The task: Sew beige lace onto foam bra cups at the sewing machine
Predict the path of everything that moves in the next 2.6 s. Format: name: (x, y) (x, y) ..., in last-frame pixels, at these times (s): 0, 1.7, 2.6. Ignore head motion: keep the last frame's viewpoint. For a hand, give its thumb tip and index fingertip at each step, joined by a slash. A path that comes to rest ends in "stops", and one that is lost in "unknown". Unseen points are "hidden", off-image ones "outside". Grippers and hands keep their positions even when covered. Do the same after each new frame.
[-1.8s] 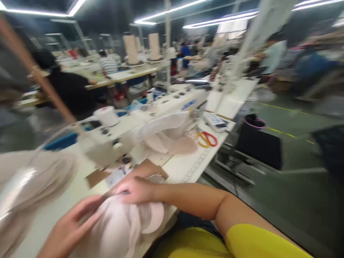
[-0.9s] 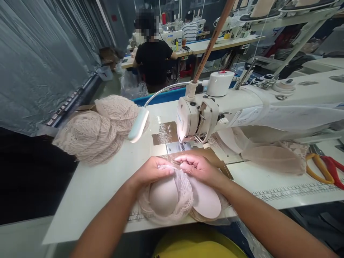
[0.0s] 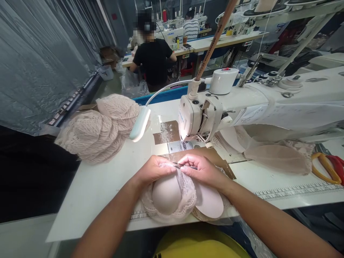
small metal thread snips: (184, 166) (179, 164) (143, 142)
foam bra cup with beige lace: (168, 193) (123, 218) (59, 137)
foam bra cup with beige lace: (210, 200) (173, 186) (118, 112)
left hand: (177, 169)/(175, 172) (120, 218)/(121, 217) (101, 136)/(91, 120)
right hand: (181, 168)/(178, 168) (171, 169)/(170, 168) (145, 144)/(133, 141)

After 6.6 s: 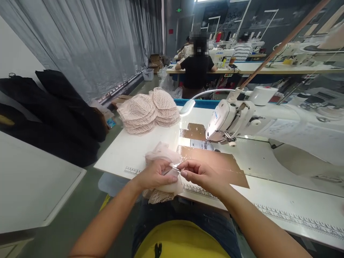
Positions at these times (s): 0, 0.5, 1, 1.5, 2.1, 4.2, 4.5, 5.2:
small metal thread snips: (178, 169) (228, 173) (288, 177) stops
foam bra cup with loose beige lace: (163, 158) (160, 152) (161, 144) (165, 154) (171, 168) (229, 202) (221, 209) (210, 201)
foam bra cup with loose beige lace: (164, 186) (163, 185) (192, 187) (149, 168) (132, 155) stops
left hand: (178, 179)/(175, 173) (177, 164)/(179, 164) (186, 175)/(188, 160) (144, 148)/(145, 150) (171, 173)/(173, 150) unknown
right hand: (180, 171)/(177, 171) (228, 175)/(223, 172) (202, 178)/(194, 177) (183, 168)/(178, 162) (168, 156)/(169, 160) (244, 212)/(247, 221) (219, 198)/(224, 200) (210, 190)/(204, 169)

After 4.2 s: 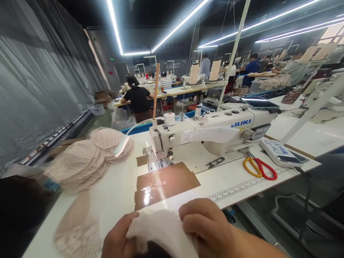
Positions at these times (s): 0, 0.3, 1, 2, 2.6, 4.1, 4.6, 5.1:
foam bra cup with loose beige lace: (160, 233) (169, 238) (165, 232) (168, 228) (162, 239) (160, 201) (168, 209) (155, 206)
right hand: (184, 227)/(184, 236) (172, 222)/(177, 220) (166, 217)/(160, 195) (167, 210)/(161, 214) (165, 205)/(171, 220) (173, 190)/(174, 200) (177, 191)/(177, 200) (167, 190)/(166, 194)

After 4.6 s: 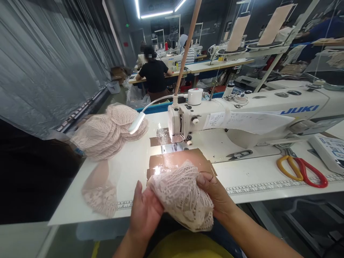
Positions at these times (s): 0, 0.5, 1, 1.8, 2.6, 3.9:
foam bra cup with loose beige lace: (183, 195) (170, 188) (176, 205) (172, 202) (175, 195) (166, 172)
left hand: (147, 180)/(162, 174) (177, 210)/(173, 189) (158, 216)/(156, 180) (166, 192)/(169, 187) (173, 180)/(172, 181) (177, 159)/(180, 156)
right hand: (195, 179)/(193, 187) (184, 175)/(182, 179) (174, 199)/(177, 199) (170, 184)/(173, 188) (173, 175)/(177, 180) (185, 159)/(180, 160)

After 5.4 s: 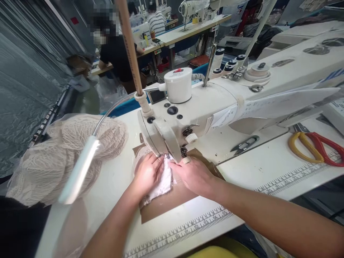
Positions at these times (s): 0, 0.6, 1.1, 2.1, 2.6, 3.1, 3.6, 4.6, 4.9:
foam bra cup with loose beige lace: (156, 176) (144, 190) (104, 219) stops
foam bra cup with loose beige lace: (70, 233) (70, 233) outside outside outside outside outside outside outside
left hand: (163, 164)/(165, 160) (141, 184)/(139, 168) outside outside/(125, 238) outside outside/(148, 236) outside outside/(152, 239) outside/(166, 256)
right hand: (183, 167)/(172, 166) (177, 168)/(170, 165) (173, 185)/(167, 173) unknown

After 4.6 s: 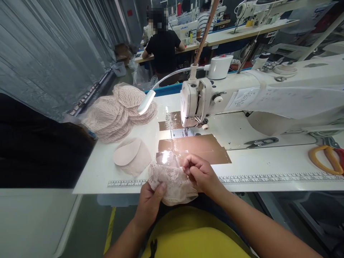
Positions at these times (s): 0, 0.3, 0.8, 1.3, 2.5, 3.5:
foam bra cup with loose beige lace: (173, 184) (168, 192) (173, 188) (172, 185) (189, 182) (180, 175)
left hand: (164, 183)/(166, 170) (168, 187)/(173, 179) (155, 182)/(161, 172) (151, 176)/(157, 168) (154, 189)/(152, 176) (177, 161)/(178, 166)
right hand: (190, 170)/(184, 170) (181, 184)/(170, 181) (178, 174)/(182, 177) (183, 174)/(183, 176) (186, 180)/(187, 181) (179, 158)/(182, 160)

